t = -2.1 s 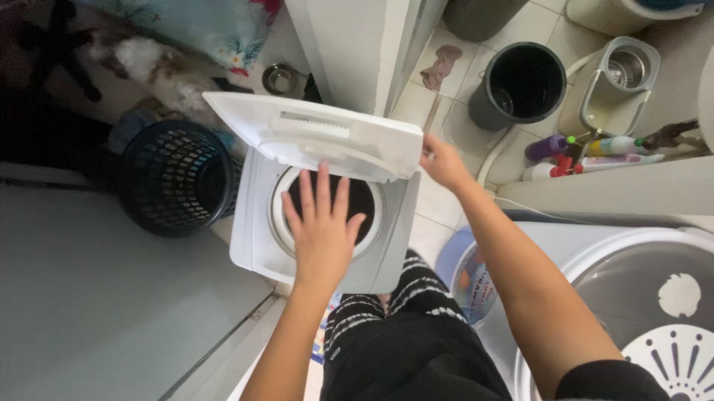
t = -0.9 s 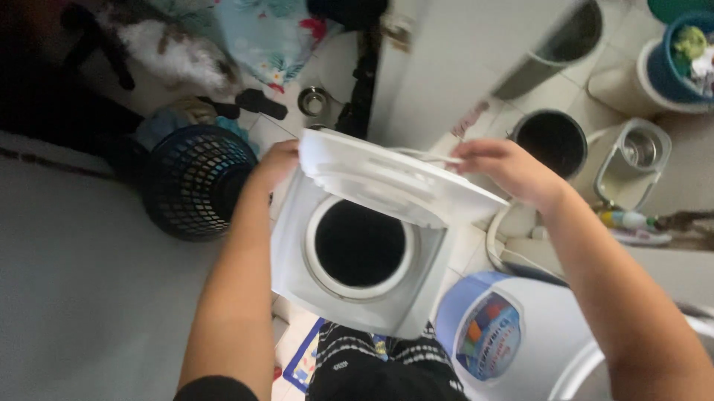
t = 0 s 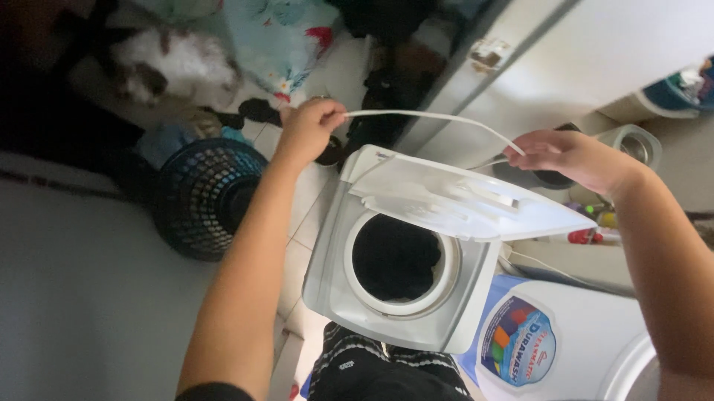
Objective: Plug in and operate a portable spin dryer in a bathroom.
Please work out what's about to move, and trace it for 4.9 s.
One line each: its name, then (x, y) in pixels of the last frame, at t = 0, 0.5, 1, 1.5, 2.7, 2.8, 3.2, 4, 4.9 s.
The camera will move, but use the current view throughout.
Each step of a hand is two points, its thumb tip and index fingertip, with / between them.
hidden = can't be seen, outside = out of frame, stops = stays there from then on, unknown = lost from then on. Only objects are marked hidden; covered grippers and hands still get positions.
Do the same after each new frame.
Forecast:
white power cord with plug: (435, 116) (500, 107) (427, 115) (553, 295) (584, 308) (581, 314) (636, 336) (580, 202) (661, 280)
left hand: (341, 117)/(341, 115) (552, 110)/(550, 113) (709, 193)/(705, 196) outside outside outside outside outside outside
right hand: (520, 162)/(512, 147) (609, 166)/(597, 141) (600, 280)/(590, 259) (599, 354)/(591, 330) outside outside outside (472, 355)/(461, 354) outside

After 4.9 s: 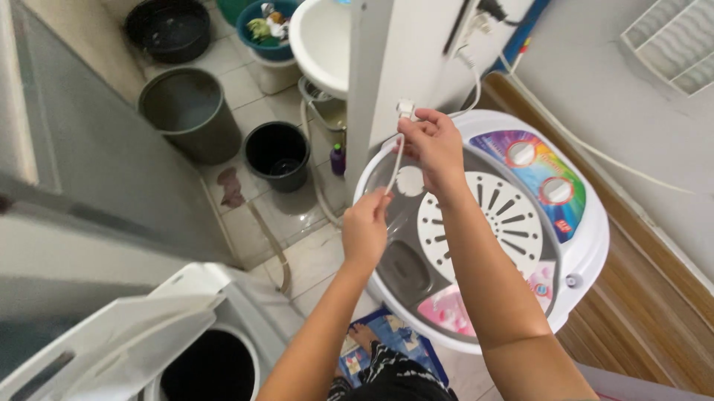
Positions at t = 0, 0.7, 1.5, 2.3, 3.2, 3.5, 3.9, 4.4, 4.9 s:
white power cord with plug: (395, 172) (426, 165) (438, 163) (434, 162) (293, 196) stops
spin dryer outer lid with brown label: (95, 340) (95, 340) (95, 340) (95, 340) (95, 340) (95, 340) (129, 319) (132, 319) (121, 322)
round white vented inner lid: (145, 356) hidden hidden hidden (162, 340) (175, 328) (172, 326) (240, 345) (249, 335)
left hand: (387, 198)/(387, 189) (410, 177)/(418, 167) (424, 167)/(437, 151) (423, 167)/(431, 149) outside outside/(66, 391) outside/(78, 387) outside (238, 394)/(241, 390)
right hand: (406, 120)/(416, 112) (465, 60)/(470, 61) (467, 38)/(478, 32) (468, 40)/(481, 41) (161, 289)/(141, 276) (46, 377)/outside (28, 367)/outside (40, 351)/(18, 355) (49, 345)/(27, 348)

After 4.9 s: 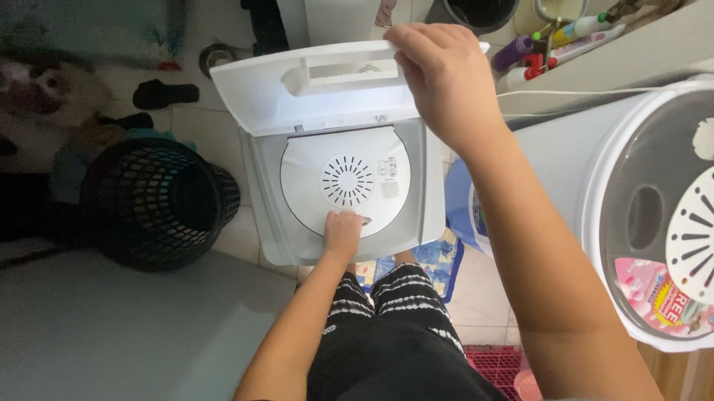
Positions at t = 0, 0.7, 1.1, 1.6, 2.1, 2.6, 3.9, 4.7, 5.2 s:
spin dryer outer lid with brown label: (329, 86) (353, 200) (350, 201) (354, 183) stops
white spin dryer timer knob: (371, 99) (371, 99) (371, 99) (371, 99) (369, 83) (366, 82) (379, 82) stops
left hand: (355, 227)/(357, 226) (347, 260)/(341, 245) (350, 257)/(346, 245) (354, 224)/(352, 212) (376, 97)/(357, 92) (367, 98)/(358, 87) (300, 217)/(279, 194) stops
right hand: (404, 59)/(397, 43) (398, 288)/(373, 271) (371, 285)/(367, 266) (400, 221)/(400, 201) (411, 199)/(426, 173) (409, 198)/(424, 171) (412, 194)/(427, 169) (414, 194)/(431, 170) (415, 197)/(432, 173)

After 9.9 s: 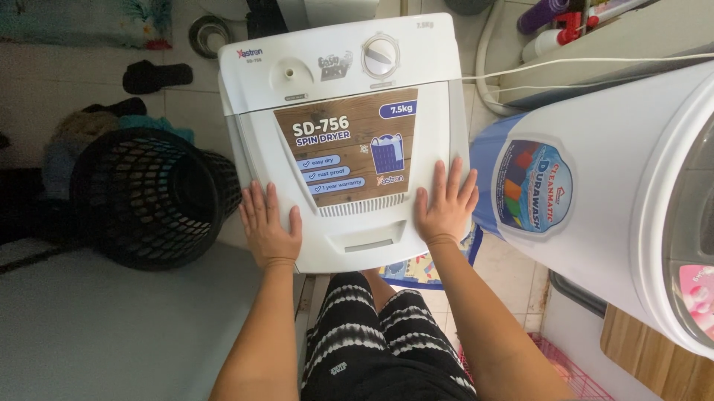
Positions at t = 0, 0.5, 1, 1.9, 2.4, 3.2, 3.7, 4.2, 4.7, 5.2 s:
left hand: (294, 209)/(269, 182) (294, 208)/(268, 183) (294, 208)/(269, 181) (295, 209)/(271, 183) (296, 208)/(270, 184) (296, 209)/(271, 182) (295, 208)/(287, 183) (309, 212)/(280, 183) (328, 211)/(293, 180) (328, 211)/(292, 181)
right hand: (421, 190)/(441, 163) (421, 190)/(441, 163) (421, 190)/(441, 163) (422, 190)/(442, 162) (422, 190)/(442, 163) (423, 190)/(442, 162) (414, 192)/(422, 163) (414, 190)/(421, 160) stops

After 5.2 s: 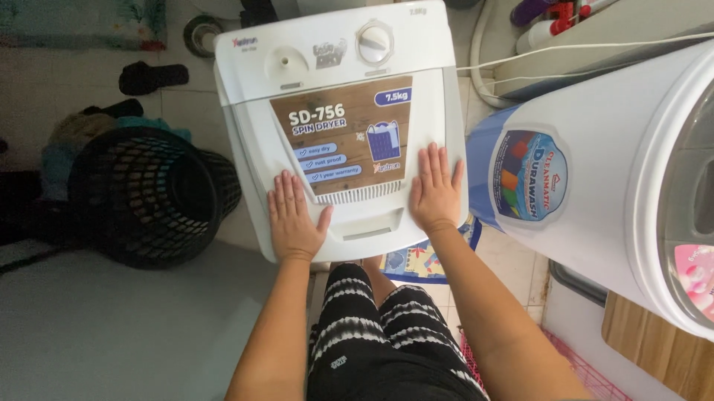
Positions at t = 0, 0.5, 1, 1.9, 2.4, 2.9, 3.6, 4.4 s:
left hand: (330, 206)/(292, 175) (329, 205)/(291, 175) (304, 198)/(265, 177) (304, 198)/(267, 179) (303, 196)/(264, 178) (302, 198)/(265, 180) (304, 203)/(266, 188) (319, 205)/(290, 179)
right hand: (417, 180)/(425, 149) (418, 178)/(425, 147) (417, 176)/(432, 144) (416, 176)/(431, 144) (418, 178)/(432, 147) (417, 178)/(432, 148) (416, 175)/(431, 144) (389, 200)/(403, 168)

